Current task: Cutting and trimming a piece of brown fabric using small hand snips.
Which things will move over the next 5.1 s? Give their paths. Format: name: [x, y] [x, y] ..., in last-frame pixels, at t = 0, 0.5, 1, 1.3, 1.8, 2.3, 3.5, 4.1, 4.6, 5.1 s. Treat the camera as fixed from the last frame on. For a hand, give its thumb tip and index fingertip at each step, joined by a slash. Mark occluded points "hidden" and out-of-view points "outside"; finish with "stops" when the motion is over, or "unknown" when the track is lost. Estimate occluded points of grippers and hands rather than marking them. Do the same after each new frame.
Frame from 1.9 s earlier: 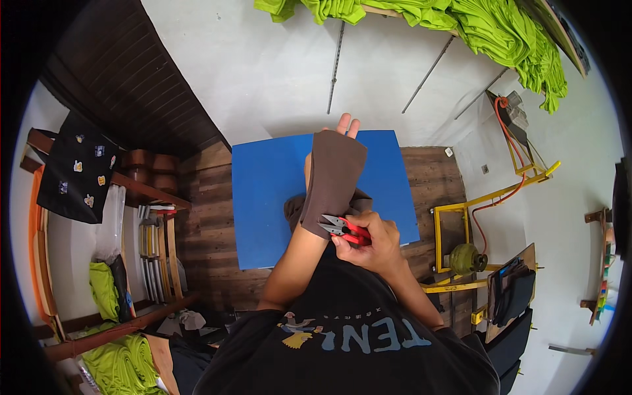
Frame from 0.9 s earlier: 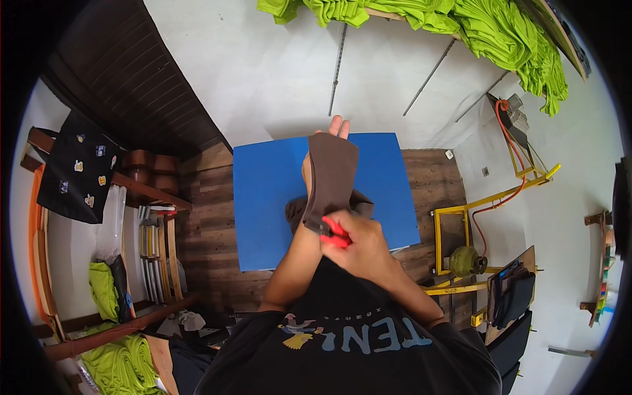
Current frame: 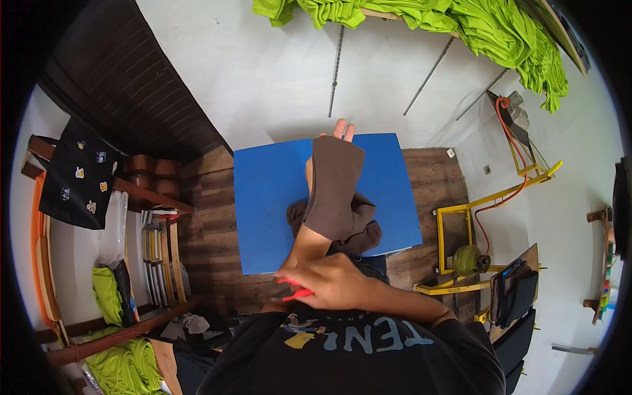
red-handled thread snips: [294, 290] [352, 225] [356, 222] [356, 223] stops
left hand: [334, 145]/[337, 130] [328, 144]/[336, 129] [344, 149]/[351, 135] [343, 150]/[351, 136] [343, 149]/[353, 139] [329, 145]/[340, 135] [322, 146]/[329, 129] [321, 143]/[327, 131] [326, 146]/[331, 134] [328, 148]/[322, 138]
right hand: [294, 291]/[285, 270] [337, 233]/[356, 217] [341, 227]/[361, 216] [340, 228]/[361, 217] [339, 232]/[359, 220] stops

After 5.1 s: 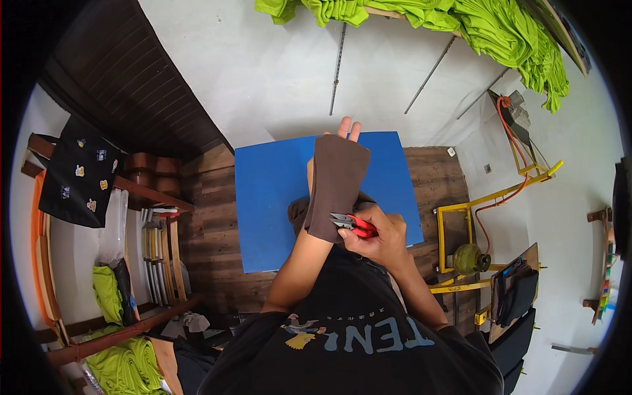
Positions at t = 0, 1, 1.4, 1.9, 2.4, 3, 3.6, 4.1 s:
red-handled thread snips: [355, 224] [354, 224] [362, 221] [327, 245] [337, 235] [333, 275] [332, 287] [332, 260]
left hand: [331, 146]/[324, 135] [348, 147]/[354, 135] [325, 143]/[330, 124] [323, 141]/[328, 129] [320, 139]/[325, 128] [326, 142]/[332, 127] [319, 142]/[330, 132] [321, 147]/[330, 133]
right hand: [340, 229]/[360, 221] [339, 230]/[358, 221] [340, 230]/[357, 211] [323, 252]/[324, 233] [322, 253]/[326, 234] [323, 283]/[313, 252] [326, 290]/[308, 266] [323, 280]/[308, 246]

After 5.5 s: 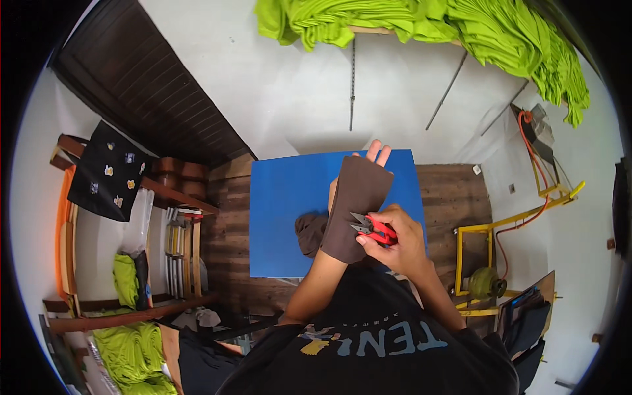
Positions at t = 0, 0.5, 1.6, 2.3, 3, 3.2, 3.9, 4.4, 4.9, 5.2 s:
brown fabric garment: [352, 207] [377, 240] [467, 241] [377, 256] [397, 189] [381, 181] [382, 230] [401, 235] [408, 235] [402, 237]
red-handled thread snips: [375, 229] [411, 205] [579, 231] [482, 184] [433, 189] [435, 193] [453, 187] [461, 205] [448, 230] [448, 223]
left hand: [355, 175]/[358, 162] [394, 185]/[397, 180] [345, 233]/[336, 224] [304, 181]/[348, 156] [363, 169]/[334, 101] [322, 161]/[307, 110] [347, 237]/[315, 217] [393, 224]/[400, 215] [402, 225]/[413, 212] [397, 238]/[403, 226]
right hand: [360, 241]/[373, 218] [401, 215]/[400, 203] [570, 232]/[576, 217] [464, 184]/[452, 177] [418, 194]/[417, 192] [420, 202]/[417, 195] [436, 198]/[434, 189] [449, 205]/[438, 201] [443, 233]/[429, 228] [434, 235]/[432, 217]

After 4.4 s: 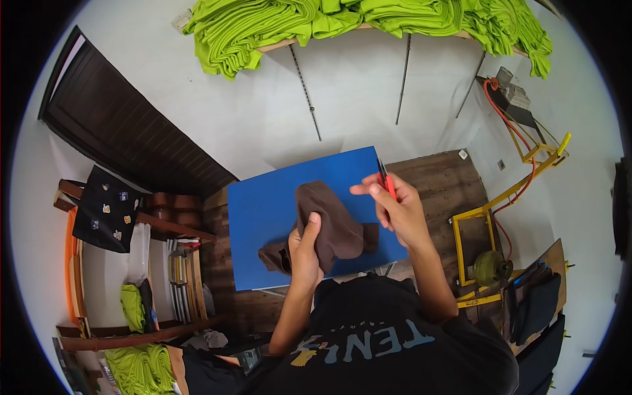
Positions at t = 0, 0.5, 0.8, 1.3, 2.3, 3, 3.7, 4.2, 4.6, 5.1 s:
brown fabric garment: [328, 225] [337, 225] [333, 227] [332, 238] [342, 252] [338, 260] [324, 254] [317, 252] [327, 256] [335, 262]
red-handled thread snips: [387, 183] [390, 213] [388, 206] [381, 183] [404, 199] [403, 212] [370, 189] [354, 224] [365, 227] [368, 236]
left hand: [313, 215]/[326, 206] [316, 213]/[334, 200] [317, 228]/[328, 216] [324, 266]/[310, 251] [316, 274]/[303, 270] [307, 246]/[294, 272] [283, 258]/[312, 236] [274, 258]/[309, 228] [286, 262]/[321, 232] [303, 273]/[337, 240]
right hand: [371, 186]/[363, 185] [381, 217]/[370, 215] [373, 221]/[371, 204] [361, 197]/[362, 181] [380, 203]/[382, 194] [379, 215]/[379, 205] [353, 191]/[362, 180] [346, 229]/[356, 217] [356, 231]/[368, 224] [358, 241]/[371, 234]

